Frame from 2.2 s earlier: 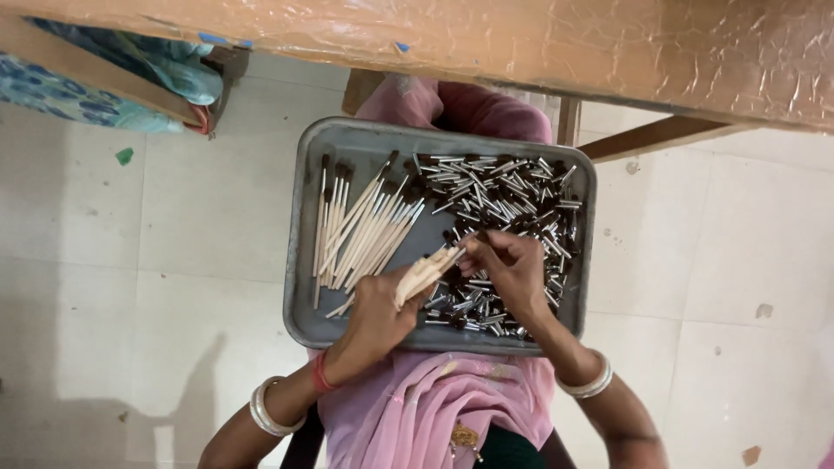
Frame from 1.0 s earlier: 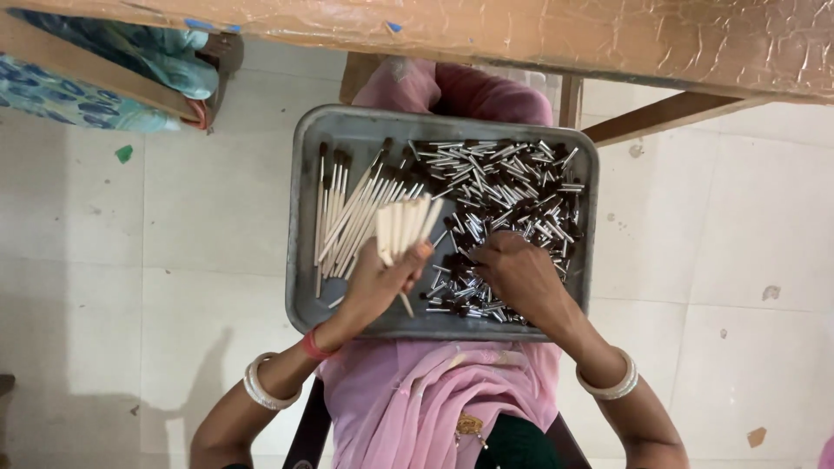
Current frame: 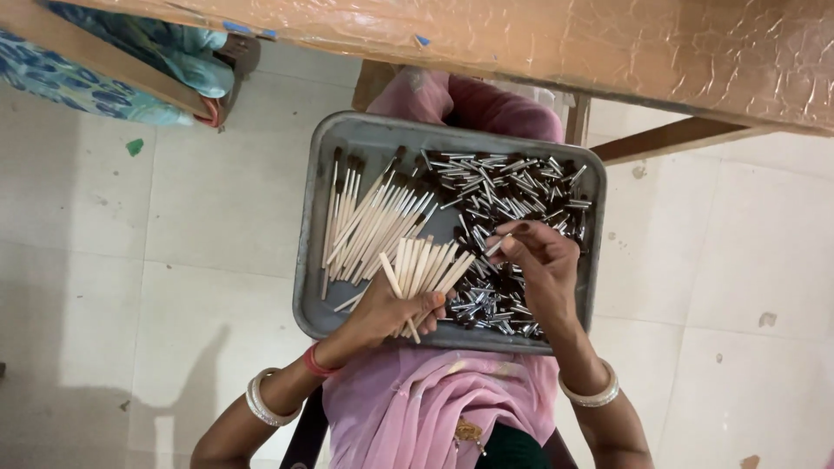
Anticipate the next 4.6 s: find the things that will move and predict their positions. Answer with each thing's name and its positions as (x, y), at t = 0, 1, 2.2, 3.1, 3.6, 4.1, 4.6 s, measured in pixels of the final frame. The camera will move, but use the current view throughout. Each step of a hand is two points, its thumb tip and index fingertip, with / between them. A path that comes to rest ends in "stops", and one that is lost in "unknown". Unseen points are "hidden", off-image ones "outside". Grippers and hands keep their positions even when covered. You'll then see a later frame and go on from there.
bundle of wooden brush handles: (420, 275) (382, 267) (412, 270) (378, 256) (412, 270) (420, 271) (417, 275)
brush head with metal ferrule: (504, 241) (450, 245) hidden hidden hidden hidden hidden
brush head with metal ferrule: hidden hidden (497, 241) (446, 241) hidden hidden hidden
left hand: (442, 295)/(446, 289) (388, 272)/(401, 256) (431, 288)/(440, 306) (369, 269)/(376, 243) (431, 289)/(439, 284) (435, 289)/(443, 301) (434, 295)/(441, 306)
right hand: (505, 241)/(499, 232) (492, 217)/(489, 203) (506, 232)/(505, 232) (517, 199)/(514, 188) (524, 232)/(508, 225) (512, 240)/(506, 230) (522, 240)/(506, 230)

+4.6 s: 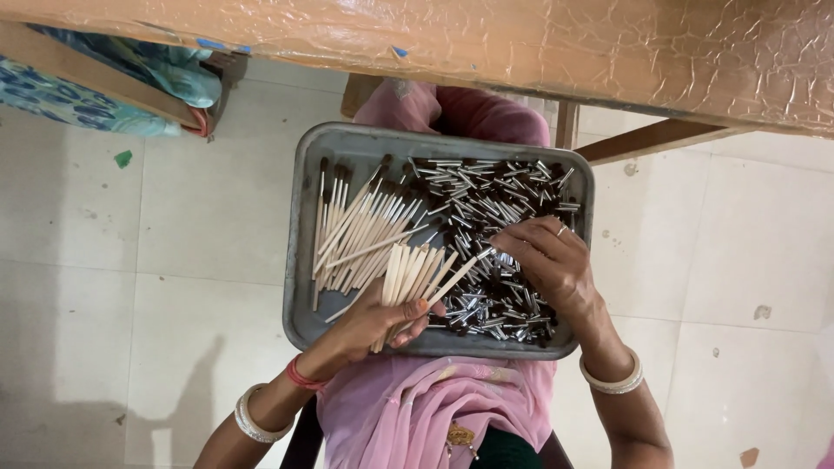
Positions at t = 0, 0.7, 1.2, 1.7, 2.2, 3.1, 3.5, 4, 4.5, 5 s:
bundle of wooden brush handles: (410, 281) (407, 286) (387, 274) (393, 275) (354, 271) (419, 279) (416, 285) (412, 296) (385, 264) (418, 286)
brush head with metal ferrule: (487, 251) (447, 258) (470, 249) (472, 257) hidden hidden hidden hidden hidden hidden
brush head with metal ferrule: hidden hidden hidden hidden hidden (532, 233) (488, 257) (464, 263) hidden hidden
left hand: (428, 302)/(436, 312) (378, 305)/(393, 279) (405, 290)/(416, 288) (413, 295)/(419, 293) (352, 280)/(366, 256) (427, 300)/(436, 313) (426, 305)/(432, 319) (390, 312)/(406, 283) (401, 276)/(412, 282) (433, 304)/(441, 322)
right hand: (514, 244)/(498, 235) (480, 257)/(457, 241) (495, 242)/(478, 236) (490, 255)/(475, 244) (469, 240)/(467, 209) (539, 240)/(535, 227) (499, 249)/(491, 244) (467, 263)/(468, 250) (560, 235)/(563, 223) (510, 254)/(507, 247)

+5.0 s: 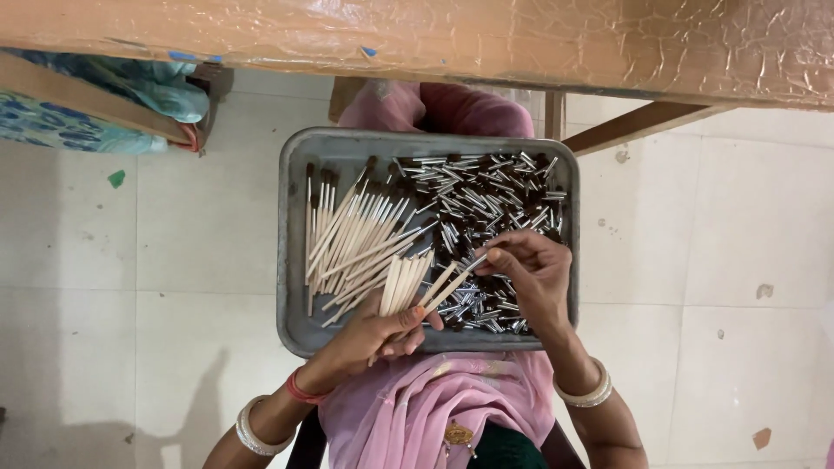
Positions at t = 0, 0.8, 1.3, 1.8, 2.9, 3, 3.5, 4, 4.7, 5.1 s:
bundle of wooden brush handles: (404, 288) (403, 288) (408, 307) (365, 278) (397, 284) (400, 287) (361, 279) (383, 278) (392, 289) (407, 324)
brush head with metal ferrule: (482, 258) (479, 264) (449, 271) hidden hidden hidden hidden hidden hidden hidden
brush head with metal ferrule: hidden hidden hidden hidden hidden hidden hidden (528, 224) (469, 266) (453, 268)
left hand: (420, 305)/(430, 323) (419, 307)/(422, 324) (391, 317)/(402, 292) (384, 287)/(396, 287) (413, 300)/(426, 319) (412, 302)/(416, 310) (365, 287)/(379, 275) (402, 286)/(417, 318) (408, 298)/(414, 333) (395, 325)/(403, 305)
right hand: (495, 250)/(492, 243) (494, 253)/(496, 250) (470, 257)/(470, 260) (513, 222)/(516, 206) (475, 250)/(473, 245) (469, 252)/(466, 249) (534, 210)/(525, 198) (529, 228)/(536, 216) (484, 256)/(486, 255) (460, 263)/(458, 263)

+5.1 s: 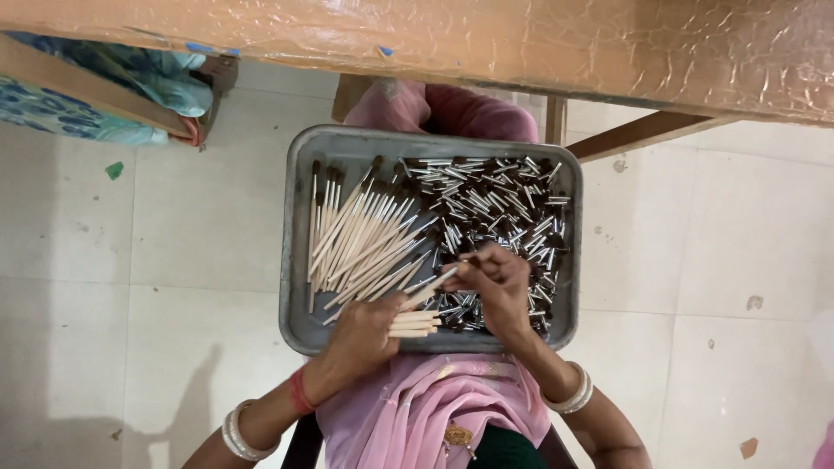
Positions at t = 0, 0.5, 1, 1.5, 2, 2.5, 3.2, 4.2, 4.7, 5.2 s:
bundle of wooden brush handles: (409, 323) (384, 270) (403, 282) (414, 284) (415, 284) (355, 250) (413, 276) (393, 258) (395, 252) (415, 268)
brush head with metal ferrule: hidden hidden hidden hidden hidden hidden (481, 229) (436, 232) hidden hidden
left hand: (396, 323)/(405, 304) (387, 287)/(398, 294) (410, 297)/(421, 303) (417, 299)/(429, 315) (414, 302)/(418, 318) (355, 261)/(363, 259) (412, 290)/(426, 301) (365, 284)/(371, 254) (387, 273)/(407, 274) (412, 283)/(425, 290)
right hand: (464, 263)/(461, 263) (495, 208)/(498, 196) (491, 210)/(493, 203) (479, 248)/(474, 244) (469, 250)/(462, 249) (485, 216)/(485, 202) (486, 229)/(479, 224) (454, 253)/(455, 225) (478, 253)/(481, 246) (496, 253)/(500, 239)

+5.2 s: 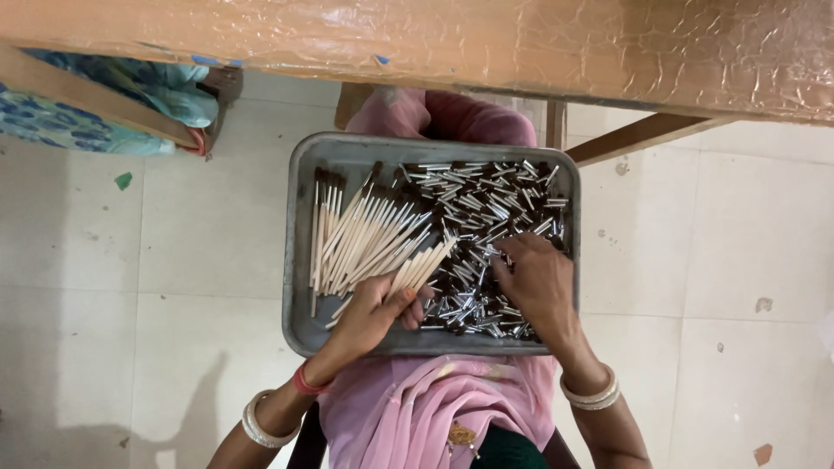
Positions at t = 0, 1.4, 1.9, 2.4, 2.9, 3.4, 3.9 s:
bundle of wooden brush handles: (416, 272) (399, 258) (397, 253) (430, 290) (427, 298) (423, 285) (354, 242)
brush head with metal ferrule: hidden hidden hidden (491, 247) (491, 258) (472, 259) hidden
left hand: (413, 288)/(426, 294) (369, 277)/(379, 262) (386, 276)/(406, 275) (423, 307)/(433, 324) (423, 307)/(431, 327) (408, 297)/(416, 288) (351, 262)/(366, 262)
right hand: (495, 258)/(499, 244) (468, 250)/(464, 226) (501, 261)/(501, 245) (493, 249)/(487, 240) (495, 256)/(488, 248) (478, 253)/(468, 247) (458, 272)/(465, 259)

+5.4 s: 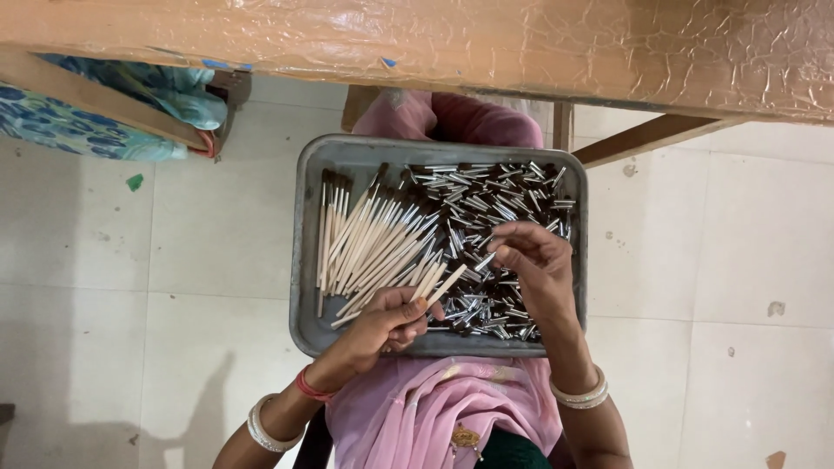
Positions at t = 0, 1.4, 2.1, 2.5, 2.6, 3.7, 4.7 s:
bundle of wooden brush handles: (429, 285) (416, 274) (428, 262) (436, 266) (438, 268) (439, 291) (395, 249)
brush head with metal ferrule: hidden hidden hidden (522, 251) (519, 252) (487, 262) hidden
left hand: (423, 298)/(434, 318) (380, 290)/(392, 277) (417, 279)/(434, 278) (427, 280)/(442, 291) (428, 282)/(445, 293) (431, 305)/(436, 319) (390, 268)/(396, 274)
right hand: (500, 250)/(500, 232) (487, 234)/(493, 195) (501, 243)/(512, 241) (521, 257)/(527, 246) (512, 252)/(521, 240) (503, 254)/(502, 246) (519, 239)/(505, 224)

